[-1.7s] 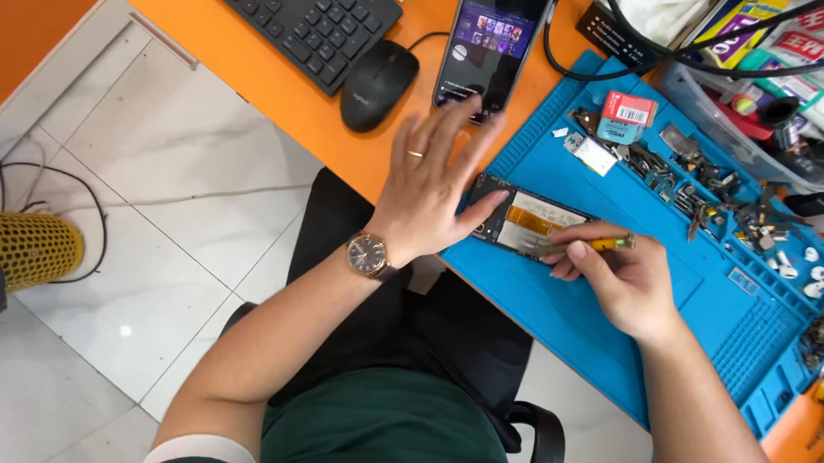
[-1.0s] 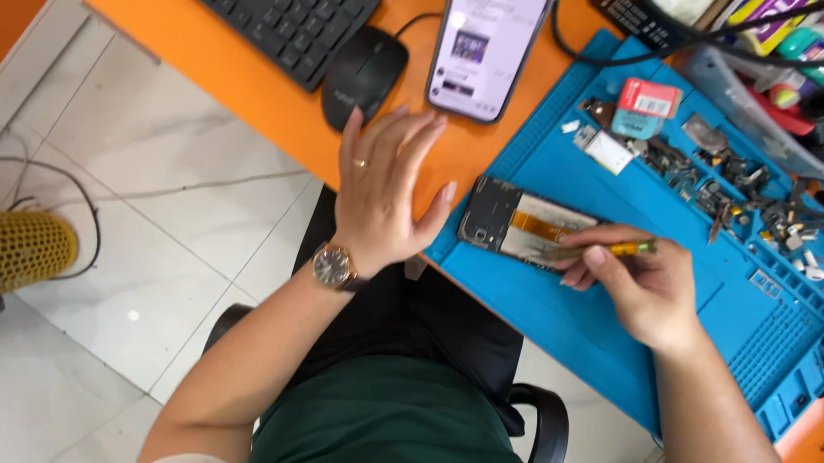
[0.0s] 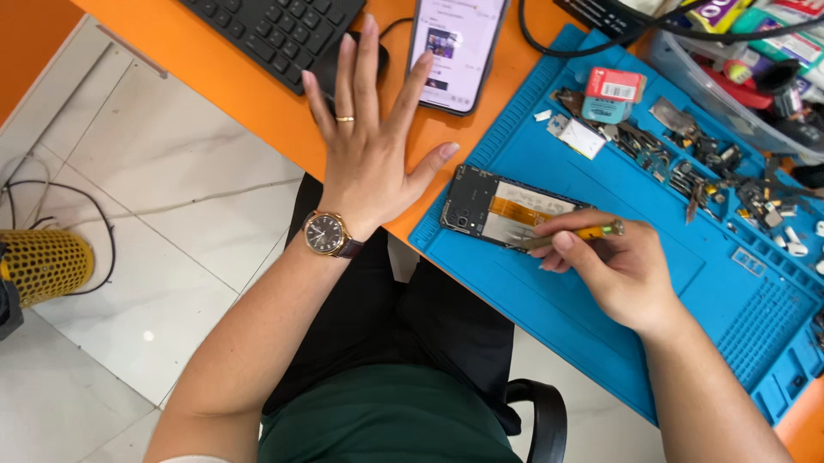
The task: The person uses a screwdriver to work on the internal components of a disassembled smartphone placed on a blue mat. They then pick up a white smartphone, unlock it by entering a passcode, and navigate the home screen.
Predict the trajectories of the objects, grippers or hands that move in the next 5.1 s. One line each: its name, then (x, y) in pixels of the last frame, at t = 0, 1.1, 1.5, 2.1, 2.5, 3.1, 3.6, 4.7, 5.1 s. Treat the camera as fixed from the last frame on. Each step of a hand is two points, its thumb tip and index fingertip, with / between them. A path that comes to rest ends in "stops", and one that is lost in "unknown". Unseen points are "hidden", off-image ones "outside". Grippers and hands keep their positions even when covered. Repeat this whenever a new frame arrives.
yellow-handled precision screwdriver: (579, 235) (602, 233) (622, 225) (626, 208) (653, 201) (655, 204) (678, 214) (668, 204) (660, 205)
left hand: (462, 140)/(426, 55) (446, 139)/(407, 55) (432, 128)/(382, 46) (426, 116)/(393, 51) (425, 113)/(388, 54) (415, 133)/(404, 66) (433, 132)/(422, 41) (431, 134)/(394, 53) (433, 126)/(387, 49)
right hand: (558, 237)/(539, 231) (600, 230)/(571, 228) (621, 217)/(596, 220) (625, 200)/(599, 205) (646, 192)/(609, 200) (663, 200)/(615, 204) (726, 211)/(634, 196) (707, 193)/(645, 202) (673, 188)/(652, 204)

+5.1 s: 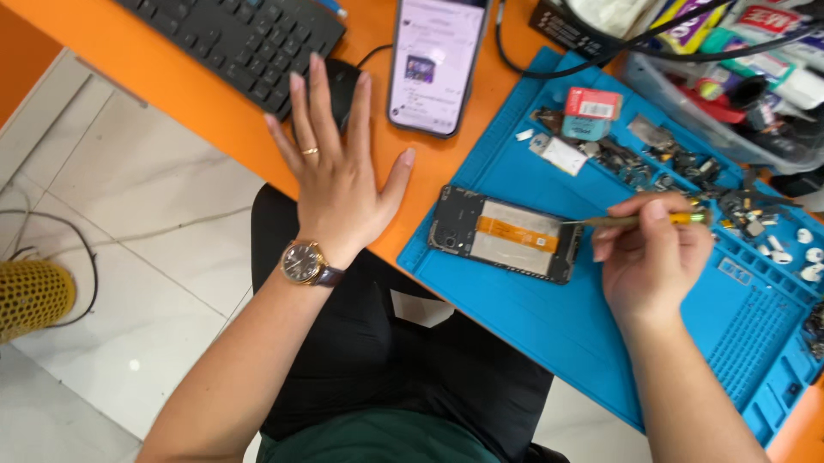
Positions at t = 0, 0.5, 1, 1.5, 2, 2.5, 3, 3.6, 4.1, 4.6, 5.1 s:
yellow-handled precision screwdriver: (640, 220) (632, 222) (630, 224) (634, 231) (617, 230) (611, 228) stops
left hand: (414, 148)/(365, 75) (436, 155)/(384, 76) (432, 166)/(382, 80) (429, 159)/(385, 82) (436, 143)/(385, 66) (424, 141)/(385, 90) (422, 146)/(400, 92) (428, 151)/(409, 82) (426, 148)/(406, 84) (429, 149)/(413, 91) (432, 143)/(391, 73)
right hand: (651, 204)/(632, 219) (636, 205)/(614, 222) (633, 208)/(609, 222) (638, 210)/(615, 226) (613, 215)/(595, 225) (608, 212)/(586, 223) (604, 214)/(582, 225) (600, 214)/(578, 225) (597, 216)/(577, 223) stops

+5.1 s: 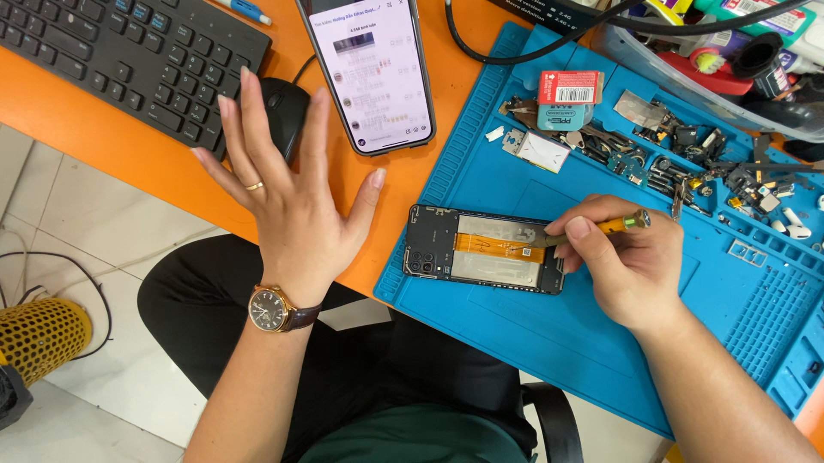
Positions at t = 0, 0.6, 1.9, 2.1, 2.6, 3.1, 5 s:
yellow-handled precision screwdriver: (595, 230) (595, 231) (597, 235) (595, 235) (594, 236) (593, 236) (644, 293)
left hand: (386, 165)/(324, 92) (385, 165)/(331, 88) (421, 202)/(314, 27) (416, 194)/(317, 27) (460, 175)/(340, 22) (459, 147)/(346, 24) (391, 137)/(341, 50)
right hand: (576, 222)/(559, 231) (571, 223)/(555, 232) (570, 230)/(553, 236) (569, 230)/(554, 236) (570, 227)/(554, 237) (569, 228)/(552, 237) (613, 274)/(597, 291)

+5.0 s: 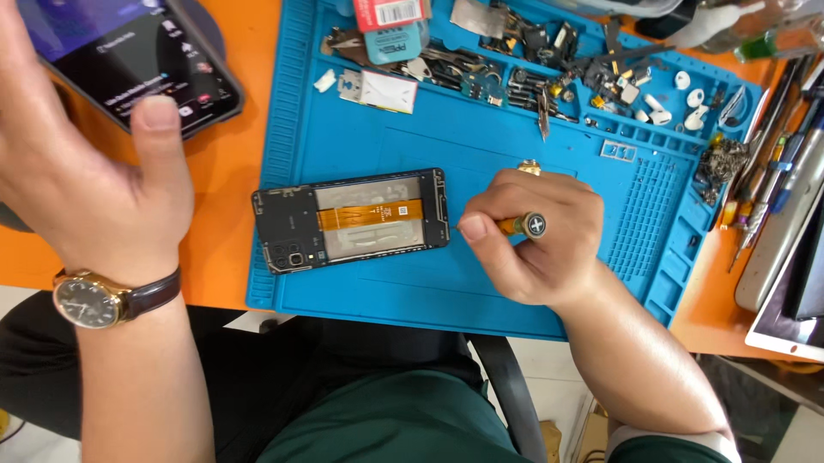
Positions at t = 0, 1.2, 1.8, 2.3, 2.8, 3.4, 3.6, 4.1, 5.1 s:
yellow-handled precision screwdriver: (509, 226) (483, 291) hidden hidden (479, 252) (483, 275) (487, 279) (477, 255) hidden
left hand: (160, 114)/outside (112, 84)/outside (93, 84)/outside (76, 75)/outside (79, 78)/outside (66, 83)/outside (65, 81)/outside (91, 81)/outside (59, 107)/outside
right hand: (471, 216)/(469, 234) (452, 277)/(421, 250) (480, 284)/(440, 250) (466, 293)/(465, 261) (478, 282)/(500, 252) (460, 294)/(451, 258) (453, 293)/(466, 267) (477, 270)/(475, 256) (470, 330)/(448, 299)

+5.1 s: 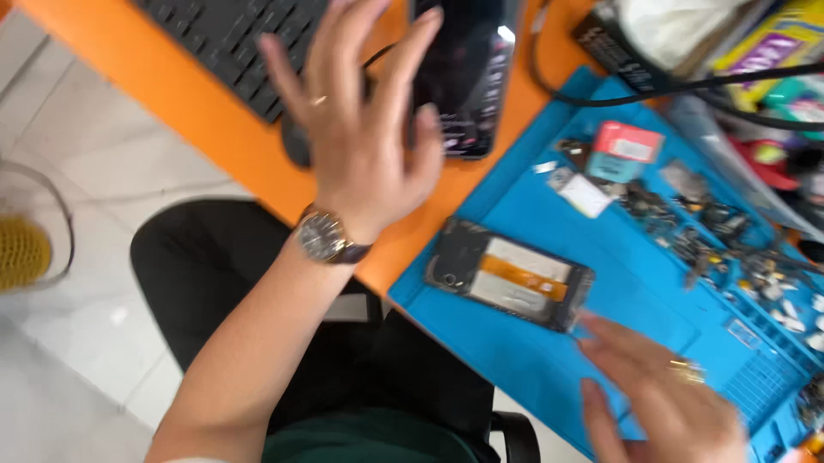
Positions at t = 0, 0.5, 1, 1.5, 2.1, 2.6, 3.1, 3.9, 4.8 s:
yellow-handled precision screwdriver: hidden hidden hidden (583, 367) (613, 387) (627, 421) (635, 405) (636, 442) outside
disassembled smartphone with orange flex cable: (510, 275) (510, 275) (510, 275) (510, 275) (519, 307) (504, 296) (545, 388) (539, 357) outside
right hand: (588, 385)/(581, 349) (511, 375)/(497, 333) (560, 390)/(569, 398) (577, 379)/(602, 382) (591, 375)/(625, 399) (599, 403)/(605, 395) (627, 412)/(621, 383) (588, 437)/(632, 369) outside

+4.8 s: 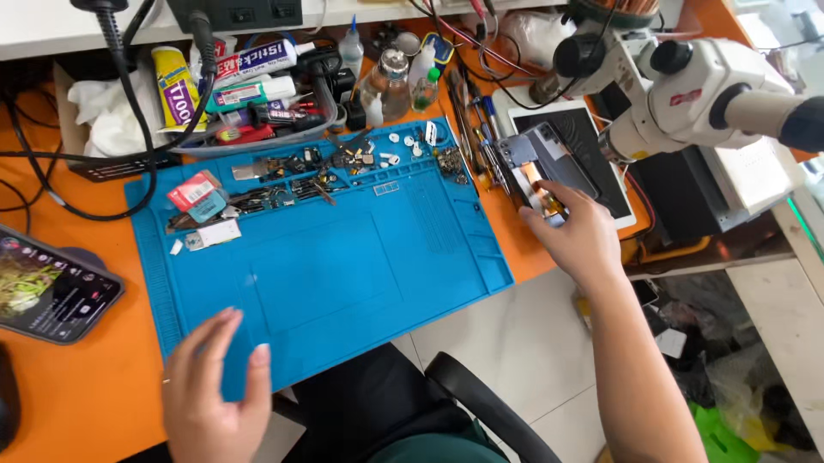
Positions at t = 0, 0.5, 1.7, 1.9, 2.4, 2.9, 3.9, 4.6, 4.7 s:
yellow-handled precision screwdriver: (548, 202) hidden (405, 217) (398, 230) (489, 146) hidden hidden hidden hidden
disassembled smartphone with orange flex cable: (533, 177) (530, 169) (528, 160) stops
left hand: (262, 342)/(239, 310) (253, 327)/(234, 303) (257, 335)/(242, 310) (264, 331)/(252, 308) (270, 330)/(255, 309) (261, 338)/(245, 318) (263, 328)/(254, 309) (158, 338)/(183, 321) (158, 339)/(183, 323)
right hand: (523, 205)/(536, 182) (525, 200)/(537, 179) (414, 231)/(400, 216) (412, 244)/(403, 241) (500, 158)/(486, 142) (486, 150)/(475, 134) (284, 276)/(263, 276) (289, 301)/(276, 299) (287, 301)/(274, 300)

